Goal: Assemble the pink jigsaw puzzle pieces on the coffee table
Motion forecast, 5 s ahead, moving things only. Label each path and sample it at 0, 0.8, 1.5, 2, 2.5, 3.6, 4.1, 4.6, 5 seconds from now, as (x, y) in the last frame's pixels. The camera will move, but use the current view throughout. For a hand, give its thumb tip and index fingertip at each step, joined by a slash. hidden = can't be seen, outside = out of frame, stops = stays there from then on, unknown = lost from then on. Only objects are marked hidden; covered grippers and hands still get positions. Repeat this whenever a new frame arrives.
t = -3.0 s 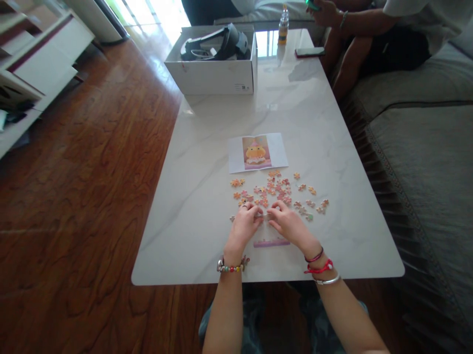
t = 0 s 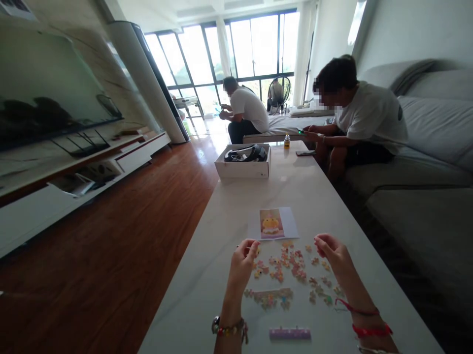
small pink puzzle piece: (316, 242) (300, 283) (285, 285) (284, 287) (284, 294) (286, 296) hidden hidden hidden
left hand: (260, 243)/(259, 248) (268, 289)/(269, 293) (276, 303)/(279, 290) (279, 309)/(284, 294) (279, 310)/(283, 294) (259, 304)/(268, 303) (277, 302)/(280, 306) (280, 301)/(282, 304) (269, 296)/(274, 299)
right hand: (317, 240)/(314, 243) (302, 290)/(301, 288) (290, 313)/(283, 288) (287, 307)/(284, 290) (289, 295)/(283, 294) (287, 301)/(285, 297) (283, 306)/(285, 305) (288, 298)/(282, 290) (285, 304)/(286, 297)

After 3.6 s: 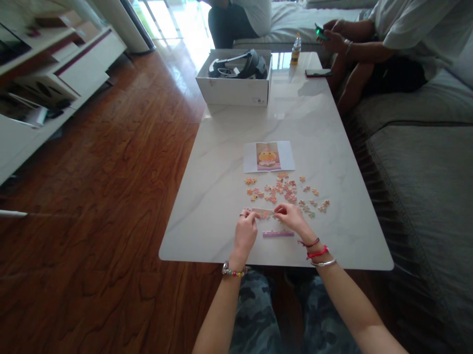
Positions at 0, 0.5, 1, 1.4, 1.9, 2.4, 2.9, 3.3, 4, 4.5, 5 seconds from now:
small pink puzzle piece: hidden hidden hidden hidden (274, 214) (281, 214) (278, 214) (278, 211) (275, 211) (280, 206) (281, 206)
left hand: (253, 218)/(260, 218) (268, 217)/(269, 219) (271, 217)/(271, 218) (261, 213)/(265, 215) (264, 218)/(265, 217) (261, 215)/(267, 213) (263, 215)/(266, 209) (264, 218)/(272, 211) stops
right hand: (276, 216)/(274, 214) (273, 219)/(274, 218) (277, 214)/(272, 210) (275, 218)/(275, 214) (274, 215)/(274, 214) (281, 215)/(280, 214) (284, 216)/(277, 215) (279, 218)/(275, 211) (277, 215)/(275, 213) (279, 210)/(278, 209) (281, 210)/(277, 204)

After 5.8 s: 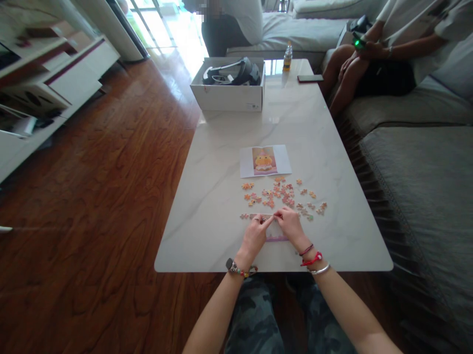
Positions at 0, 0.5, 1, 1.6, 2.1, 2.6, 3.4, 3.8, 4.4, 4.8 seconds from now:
small pink puzzle piece: (274, 216) (274, 213) hidden hidden (279, 215) (276, 215) (279, 214) (275, 215) (300, 207) hidden
right hand: (277, 216)/(275, 218) (278, 222)/(278, 226) (274, 221)/(272, 222) (274, 221)/(273, 224) (279, 223)/(278, 216) (278, 221)/(277, 216) (279, 217)/(276, 212) (273, 218)/(274, 217) (301, 213)/(298, 209) (306, 215)/(305, 212)

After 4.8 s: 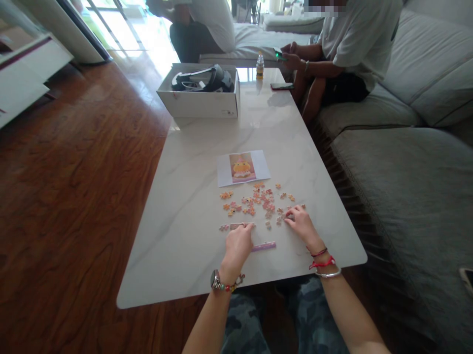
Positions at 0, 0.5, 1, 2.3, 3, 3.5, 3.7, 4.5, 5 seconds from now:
small pink puzzle piece: (286, 214) (283, 215) (273, 216) (257, 224) (257, 225) (255, 222) (254, 222) hidden hidden
small pink puzzle piece: hidden hidden hidden hidden hidden hidden hidden (287, 213) (259, 226)
right hand: (286, 220)/(286, 217) (285, 219)/(282, 211) (274, 221)/(271, 221) (258, 224)/(255, 225) (258, 232)/(256, 226) (255, 228)/(256, 225) (251, 226)/(253, 225) (289, 215)/(285, 215) (260, 226)/(259, 225)

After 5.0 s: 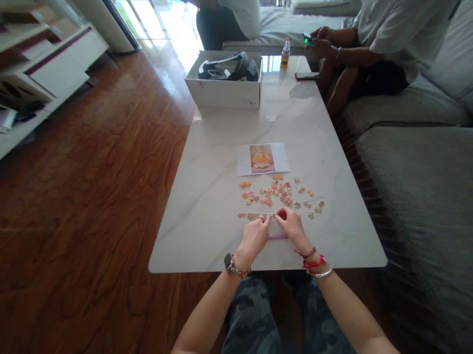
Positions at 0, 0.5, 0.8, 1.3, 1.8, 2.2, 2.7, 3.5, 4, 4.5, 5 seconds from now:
small pink puzzle piece: (275, 216) (276, 215) (278, 216) (273, 216) (315, 210) hidden hidden hidden hidden hidden hidden
small pink puzzle piece: hidden hidden hidden hidden hidden hidden hidden (309, 203) (288, 203) (281, 210) (274, 216)
right hand: (276, 216)/(274, 215) (277, 218)/(272, 214) (279, 216)/(275, 215) (274, 220)/(272, 218) (314, 211)/(312, 210) (320, 213)/(319, 212) (320, 214)/(316, 209) (311, 208)/(309, 204) (293, 209)/(289, 203) (281, 215)/(280, 212) (273, 222)/(274, 220)

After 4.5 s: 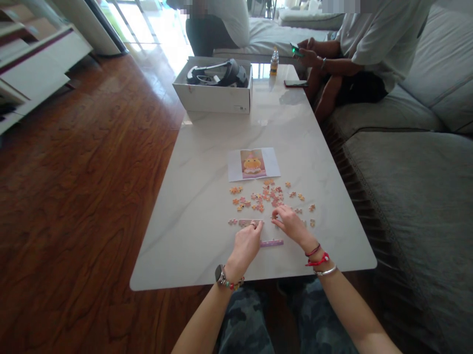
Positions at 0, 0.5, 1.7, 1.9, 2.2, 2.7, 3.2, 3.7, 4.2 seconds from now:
small pink puzzle piece: (273, 216) (266, 222) (266, 222) (266, 223) (265, 220) (267, 218) hidden hidden hidden
small pink puzzle piece: hidden hidden hidden hidden hidden hidden (280, 205) (269, 215) (267, 220)
right hand: (273, 221)/(272, 218) (266, 228)/(267, 226) (269, 229)/(264, 224) (271, 230)/(265, 226) (267, 226)/(264, 223) (269, 223)/(268, 222) (283, 209)/(280, 208) (272, 218)/(268, 215) (269, 219)/(269, 221)

